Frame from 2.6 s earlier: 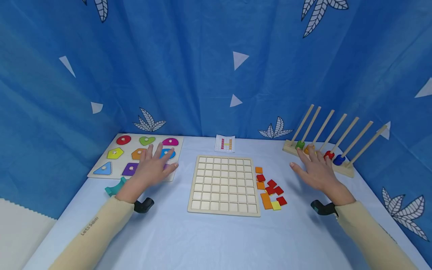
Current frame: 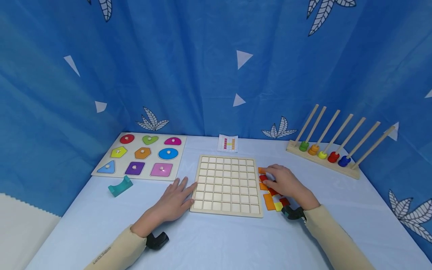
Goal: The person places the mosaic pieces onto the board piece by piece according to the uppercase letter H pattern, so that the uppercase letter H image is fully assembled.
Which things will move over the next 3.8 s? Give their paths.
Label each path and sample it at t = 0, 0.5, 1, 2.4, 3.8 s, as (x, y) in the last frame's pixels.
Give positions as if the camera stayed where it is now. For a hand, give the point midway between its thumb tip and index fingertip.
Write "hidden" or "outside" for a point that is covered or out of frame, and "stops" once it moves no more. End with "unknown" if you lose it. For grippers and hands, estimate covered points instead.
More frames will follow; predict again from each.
red square mosaic tile: (263, 178) (264, 179) (264, 179) (265, 178) (230, 164)
right hand: (262, 178) (263, 180) (264, 181) (265, 180) (226, 167)

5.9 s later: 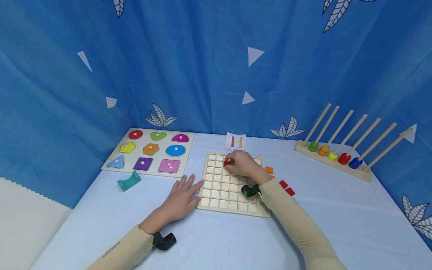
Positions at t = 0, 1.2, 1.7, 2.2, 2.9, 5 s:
right hand: (225, 165) (237, 166) (261, 172) (275, 177) (286, 189) (294, 195)

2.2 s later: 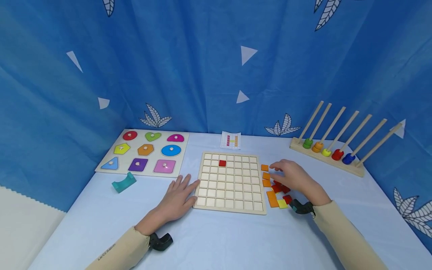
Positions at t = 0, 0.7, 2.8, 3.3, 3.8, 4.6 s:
red square mosaic tile: hidden (284, 188) (288, 186) (288, 187) (288, 185) (257, 172)
right hand: (271, 175) (282, 187) (289, 192) (288, 192) (287, 190) (257, 175)

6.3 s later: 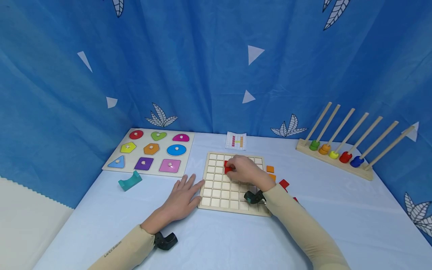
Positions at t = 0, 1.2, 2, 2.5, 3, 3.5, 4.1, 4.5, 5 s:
right hand: (227, 172) (226, 172) (226, 172) (227, 172) (236, 171) (263, 177) (282, 185) (284, 190) (283, 194)

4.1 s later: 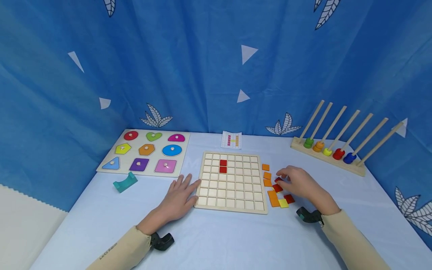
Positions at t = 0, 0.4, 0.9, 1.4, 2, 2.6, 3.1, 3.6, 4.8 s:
red square mosaic tile: (277, 188) (277, 188) (278, 187) (278, 187) (278, 188) (278, 188) (278, 187) (269, 183) (229, 174)
right hand: (277, 182) (279, 188) (278, 191) (278, 192) (277, 192) (277, 193) (277, 192) (269, 187) (227, 177)

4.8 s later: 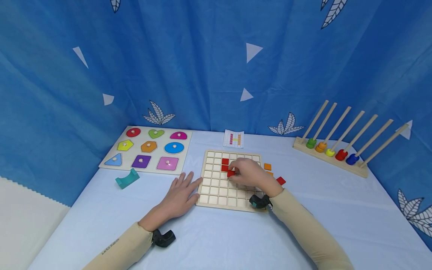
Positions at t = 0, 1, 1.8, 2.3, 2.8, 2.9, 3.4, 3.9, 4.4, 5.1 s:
right hand: (229, 176) (223, 177) (223, 177) (223, 177) (223, 177) (225, 176) (250, 173) (270, 175) (278, 179) (281, 183)

